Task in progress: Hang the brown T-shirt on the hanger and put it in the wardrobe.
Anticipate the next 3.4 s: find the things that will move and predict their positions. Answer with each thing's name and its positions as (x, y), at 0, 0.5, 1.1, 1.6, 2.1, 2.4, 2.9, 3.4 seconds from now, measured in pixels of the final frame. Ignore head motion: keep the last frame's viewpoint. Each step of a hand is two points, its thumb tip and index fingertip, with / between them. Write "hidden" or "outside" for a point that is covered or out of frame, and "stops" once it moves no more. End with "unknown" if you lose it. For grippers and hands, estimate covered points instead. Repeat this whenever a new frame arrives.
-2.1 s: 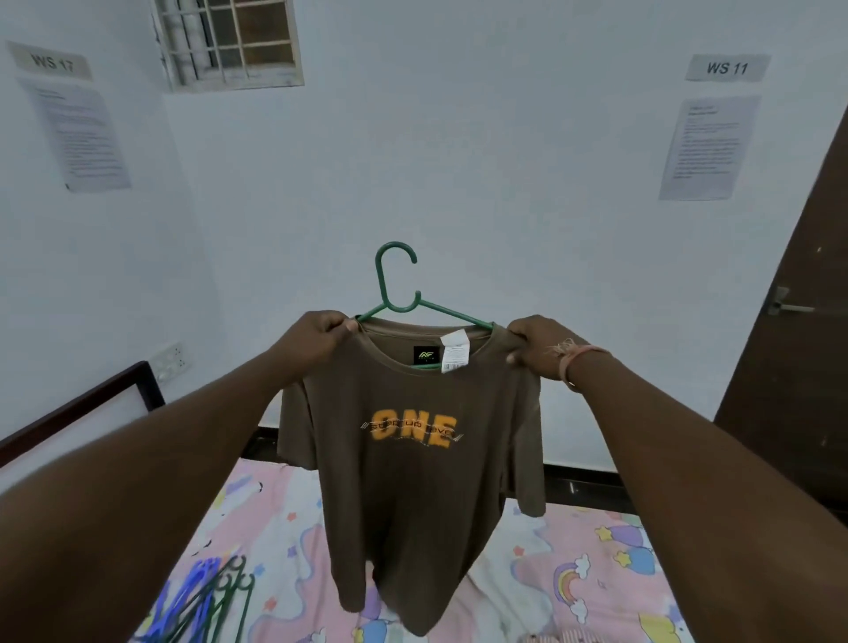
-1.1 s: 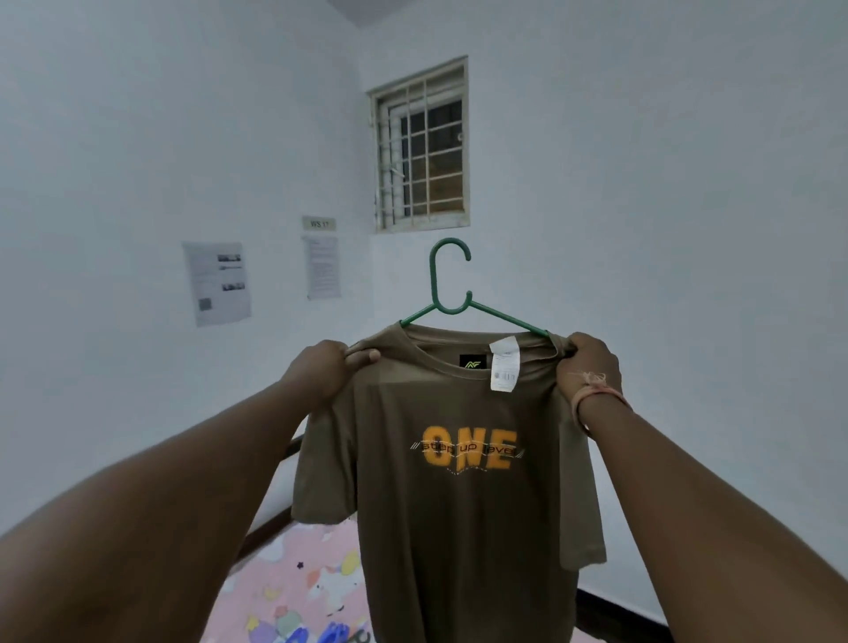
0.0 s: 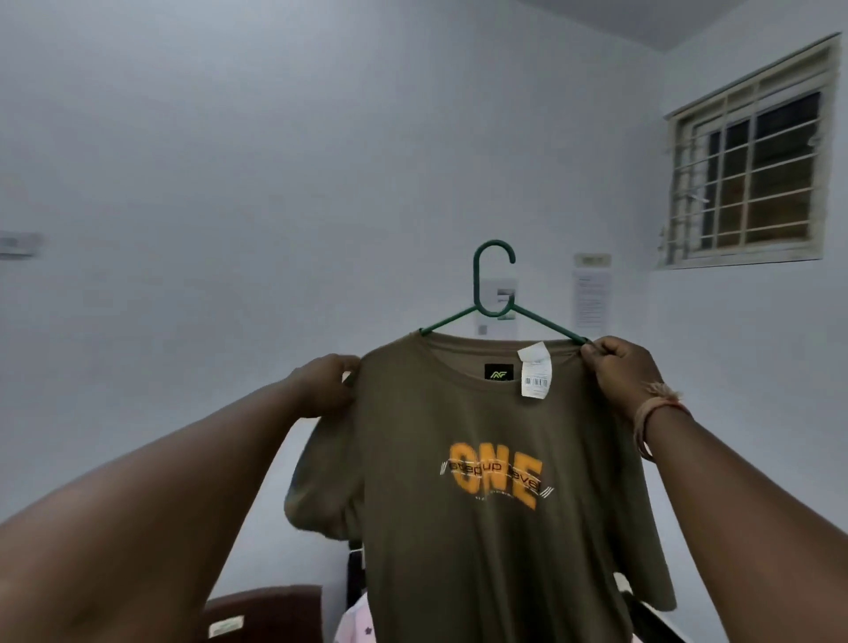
brown T-shirt with orange print: (488, 497) (319, 501) outside hidden hidden hidden hidden hidden
green plastic hanger: (498, 312) (318, 300) outside hidden hidden hidden hidden hidden
left hand: (353, 392)/(372, 379) (188, 325)/(185, 365) outside unknown
right hand: (583, 348)/(580, 364) (409, 334)/(406, 351) (36, 314)/(83, 330) outside unknown

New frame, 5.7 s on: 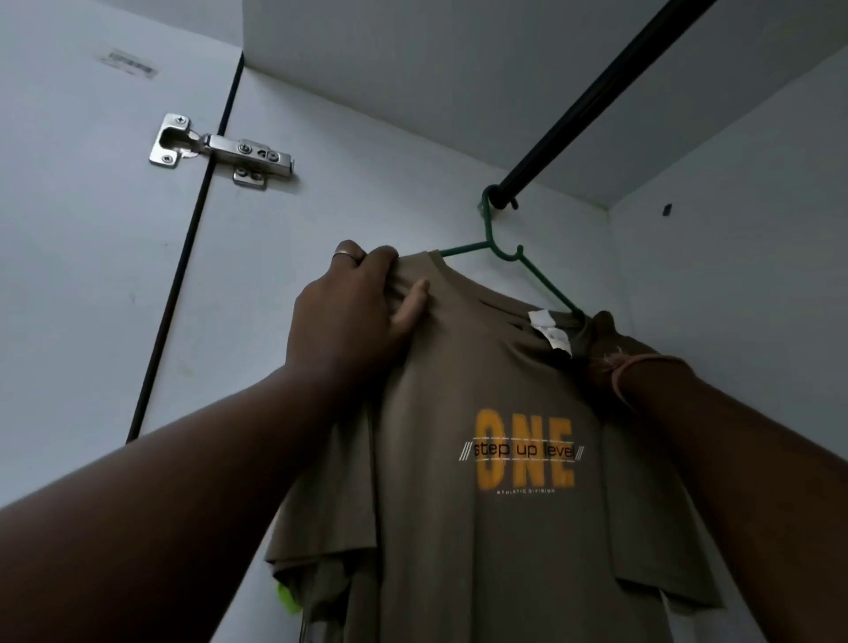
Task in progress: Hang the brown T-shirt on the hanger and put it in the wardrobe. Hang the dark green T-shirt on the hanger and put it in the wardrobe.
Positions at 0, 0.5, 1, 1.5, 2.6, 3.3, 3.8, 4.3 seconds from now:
brown T-shirt with orange print: (504, 471) (506, 485) (494, 510) (450, 510) hidden hidden hidden hidden
green plastic hanger: (506, 256) (508, 256) (491, 245) (447, 234) hidden hidden hidden hidden
left hand: (421, 283)/(391, 254) (389, 276)/(384, 265) (377, 275)/(355, 276) (173, 233)/(145, 255) unknown
right hand: (566, 345)/(600, 325) (577, 359)/(609, 331) (555, 302)/(601, 305) (289, 210)/(312, 250) unknown

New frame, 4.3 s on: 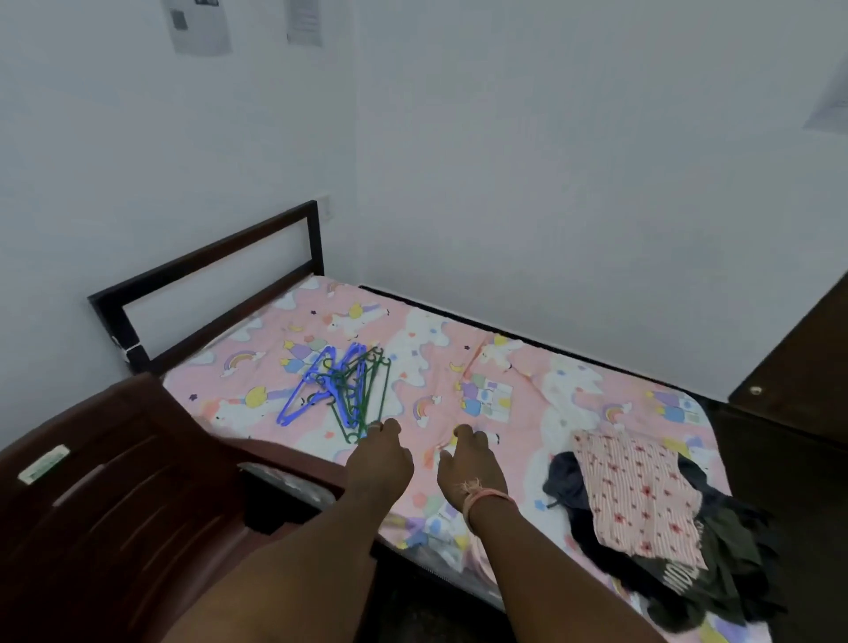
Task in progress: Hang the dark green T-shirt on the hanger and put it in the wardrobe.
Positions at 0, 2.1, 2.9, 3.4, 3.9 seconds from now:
green plastic hanger: (370, 392) (359, 372) (447, 419) (429, 421) (441, 413)
left hand: (399, 447)/(397, 430) (327, 413)/(310, 427) (405, 410)/(402, 411) unknown
right hand: (443, 452)/(455, 434) (356, 397)/(363, 387) (498, 431)/(501, 432) (473, 424)/(476, 417) (536, 436)/(535, 432)

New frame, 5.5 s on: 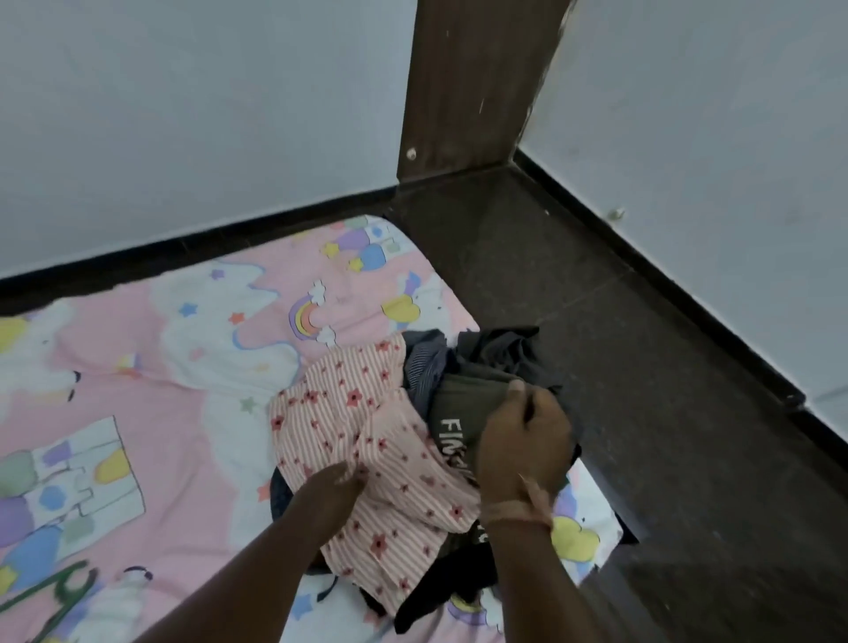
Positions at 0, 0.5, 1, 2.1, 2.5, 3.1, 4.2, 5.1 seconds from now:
dark green T-shirt with white lettering: (464, 418) hidden hidden hidden hidden hidden hidden outside
pink striped floral garment: (371, 464) (343, 414) stops

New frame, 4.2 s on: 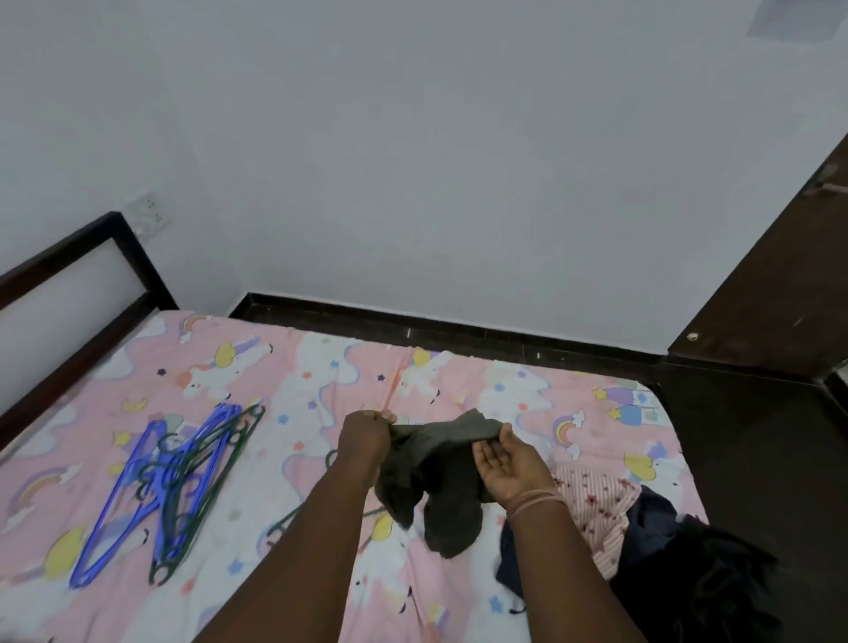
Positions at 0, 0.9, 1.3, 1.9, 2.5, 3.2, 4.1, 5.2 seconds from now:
green plastic hanger: (298, 514) (298, 514) (331, 487) (322, 479) (392, 408) (436, 329) (451, 372) (410, 279)
dark green T-shirt with white lettering: (437, 475) (422, 533) (390, 556) (372, 560) (376, 490) (390, 415) (389, 415) (408, 385)
left hand: (387, 416)/(394, 431) (403, 562)/(400, 569) (340, 537)/(338, 543) (310, 530)/(329, 530) (316, 398)/(332, 410) (420, 274)/(429, 293) (429, 319)/(433, 311) (376, 292)/(381, 284)
right hand: (494, 427)/(489, 427) (409, 525)/(393, 534) (380, 497)/(374, 493) (344, 475)/(337, 474) (440, 408)/(431, 406) (449, 319)/(436, 315) (433, 414)/(439, 417) (503, 281)/(497, 277)

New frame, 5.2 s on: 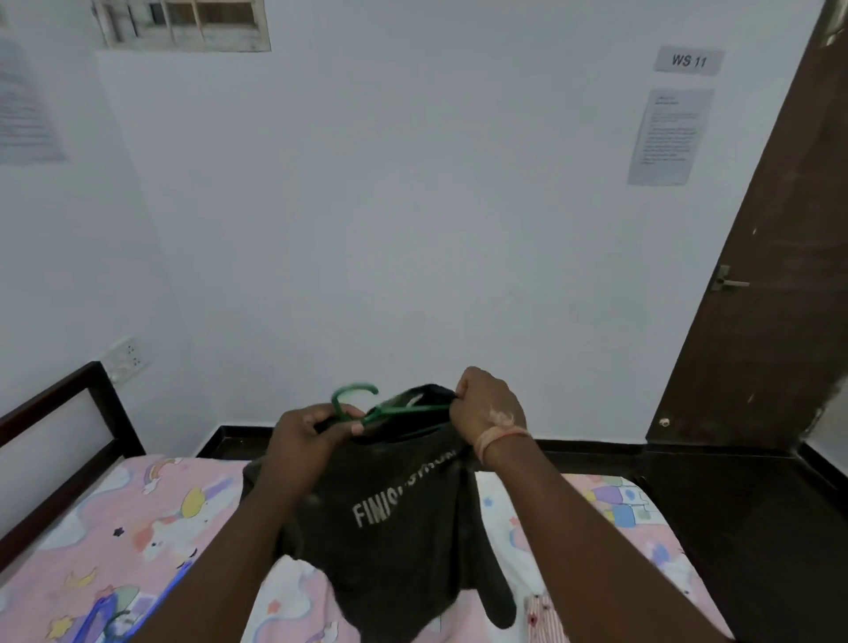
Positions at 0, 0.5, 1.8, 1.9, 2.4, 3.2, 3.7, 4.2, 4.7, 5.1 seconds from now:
green plastic hanger: (384, 415) (403, 423) (453, 420) (452, 419) (455, 404) (419, 391) (409, 381) (416, 369) (460, 367) (462, 358)
dark green T-shirt with white lettering: (391, 517) (401, 529) (460, 510) (465, 509) (457, 531) (425, 506) (402, 480) (414, 481) (411, 490) (438, 478)
left hand: (356, 428)/(359, 419) (398, 437)/(405, 430) (360, 450)/(361, 419) (384, 466)/(389, 443) (442, 400)/(449, 417) (385, 398)/(373, 417) (343, 366)/(340, 380) (355, 362)/(357, 374) (334, 413)/(326, 406) (321, 455)/(320, 429)
right hand: (467, 404)/(461, 400) (410, 410)/(411, 413) (465, 372)/(467, 382) (462, 373)/(464, 382) (435, 409)/(440, 416) (527, 452)/(527, 440) (598, 376)/(585, 372) (532, 355)/(521, 354) (464, 318)/(458, 332) (473, 301)/(469, 318)

